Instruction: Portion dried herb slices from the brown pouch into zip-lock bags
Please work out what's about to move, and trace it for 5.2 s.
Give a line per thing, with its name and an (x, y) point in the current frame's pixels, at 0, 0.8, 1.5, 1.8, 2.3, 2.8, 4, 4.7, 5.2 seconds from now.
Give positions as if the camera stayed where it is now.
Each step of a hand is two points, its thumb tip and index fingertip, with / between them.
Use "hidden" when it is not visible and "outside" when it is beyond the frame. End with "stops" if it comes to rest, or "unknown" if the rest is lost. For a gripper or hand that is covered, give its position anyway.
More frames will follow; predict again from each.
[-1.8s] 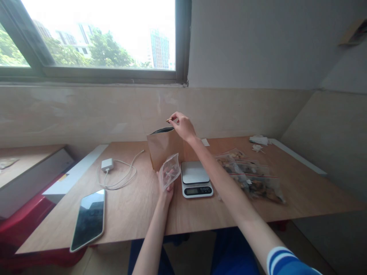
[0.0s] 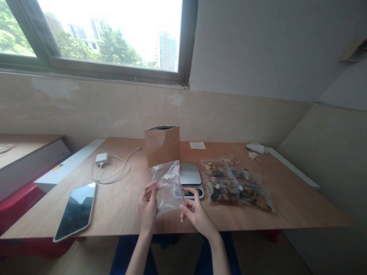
clear zip-lock bag, nearly empty: (167, 187) (156, 188) (149, 191) stops
zip-lock bag of brown herb slices: (222, 191) (232, 189) (193, 210) (186, 202) (184, 203) (189, 198) (165, 182) (157, 181) (158, 180)
left hand: (156, 187)/(155, 183) (164, 192)/(163, 182) (190, 197)/(185, 207) (182, 189)/(185, 202) (184, 196)/(180, 208) (164, 192)/(173, 200) (161, 175)/(165, 177) (157, 175)/(160, 174) (156, 177)/(159, 177)
right hand: (183, 202)/(185, 191) (231, 194)/(228, 190) (215, 190)/(215, 188) (184, 197)/(185, 198) (190, 198)/(190, 205) (210, 192)/(206, 197) (160, 178)/(159, 172) (157, 183)/(154, 175) (155, 182)/(153, 179)

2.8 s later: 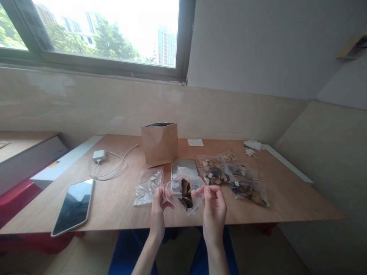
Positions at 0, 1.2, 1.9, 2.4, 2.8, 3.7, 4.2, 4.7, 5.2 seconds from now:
zip-lock bag of brown herb slices: (184, 192) (163, 178) (156, 177) (157, 176) (154, 175) (155, 176) (154, 173) (152, 169) (152, 168)
handful of brown dried herb slices: hidden hidden hidden hidden (155, 169) (157, 170) (154, 167) (161, 137) (159, 120)
left hand: (161, 188)/(170, 196) (158, 172)/(162, 173) (155, 172)/(157, 171) (154, 173)/(156, 174) (151, 171)/(154, 169) (152, 173)/(155, 170) (152, 171)/(154, 168) stops
right hand: (206, 187)/(202, 193) (157, 175)/(156, 169) (154, 179)/(151, 172) (152, 178)/(150, 176) (155, 166)/(152, 162) (153, 175)/(152, 169) (151, 168)/(150, 169) (160, 136)/(159, 136) (158, 117)/(158, 116)

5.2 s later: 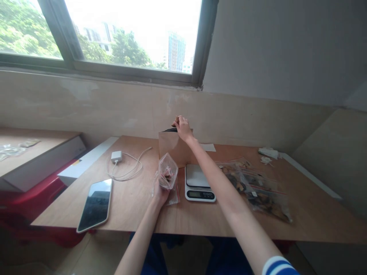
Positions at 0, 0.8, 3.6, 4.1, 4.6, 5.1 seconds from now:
handful of brown dried herb slices: (175, 124) (178, 131) hidden hidden hidden hidden
handful of dark and tan dried herb slices: hidden hidden (168, 175) (172, 167) (176, 128) (177, 125)
right hand: (174, 121)/(174, 121) (175, 127)/(175, 129) (168, 181)/(167, 182) (171, 173)/(167, 169) (172, 130)/(175, 126) (174, 125)/(175, 122)

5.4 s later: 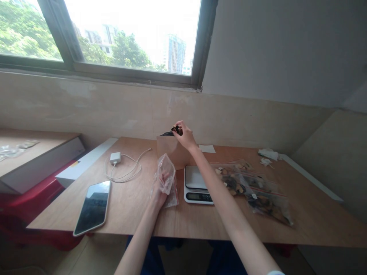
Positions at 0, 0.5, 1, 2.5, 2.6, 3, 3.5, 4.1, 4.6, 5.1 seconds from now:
handful of dark and tan dried herb slices: (177, 130) (176, 133) (173, 135) (179, 136) (179, 136) (180, 135) (181, 137) (183, 133) hidden hidden
right hand: (174, 130)/(174, 125) (174, 137)/(173, 131) (173, 138)/(173, 132) (176, 136)/(173, 134) (176, 136)/(173, 135) (177, 133)/(174, 133) (176, 137)/(174, 137) (180, 133)/(179, 129) (177, 135)/(177, 131) (172, 160)/(174, 160)

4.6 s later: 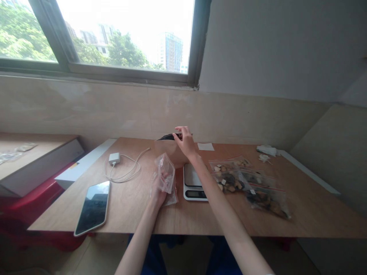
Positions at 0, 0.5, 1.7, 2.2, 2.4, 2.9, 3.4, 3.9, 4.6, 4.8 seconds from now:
zip-lock bag of brown herb slices: (165, 173) (169, 176) (185, 199) (162, 182) (158, 187) stops
zip-lock bag of mixed dark and pale herb slices: (231, 182) (231, 182) (231, 182) (231, 182) (229, 183) (235, 190) (229, 196) (196, 184) (197, 194) (207, 197)
left hand: (163, 174)/(164, 171) (164, 172)/(168, 170) (178, 183)/(180, 184) (157, 168)/(157, 170) (154, 172)/(144, 169) (171, 192)/(169, 180) (196, 194)/(197, 182) (203, 195)/(201, 196) (195, 193)/(194, 203) (189, 192)/(184, 204)
right hand: (174, 133)/(175, 130) (170, 159)/(172, 159) (193, 181)/(192, 182) (213, 187)/(212, 184) (222, 190)/(224, 183) (230, 193)/(229, 192) (243, 192)/(240, 192) (209, 191)/(206, 189) (209, 193)/(207, 200) (229, 191)/(227, 199)

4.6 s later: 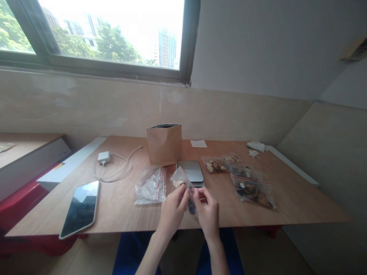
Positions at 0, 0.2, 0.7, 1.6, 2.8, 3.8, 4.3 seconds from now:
zip-lock bag of mixed dark and pale herb slices: (185, 189) (195, 192) (180, 192) (153, 176) hidden (155, 177) (154, 177)
handful of dark dried herb slices: hidden hidden hidden (155, 176) (163, 168) (169, 124) (167, 131)
left hand: (186, 189)/(186, 199) (180, 188)/(175, 200) (170, 184)/(177, 183) (151, 178)/(154, 176) unknown
right hand: (200, 189)/(198, 195) (219, 186)/(217, 194) (204, 187)/(197, 189) (149, 178)/(149, 177) (158, 167)/(156, 165) (166, 126)/(165, 122) (165, 135)/(166, 133)

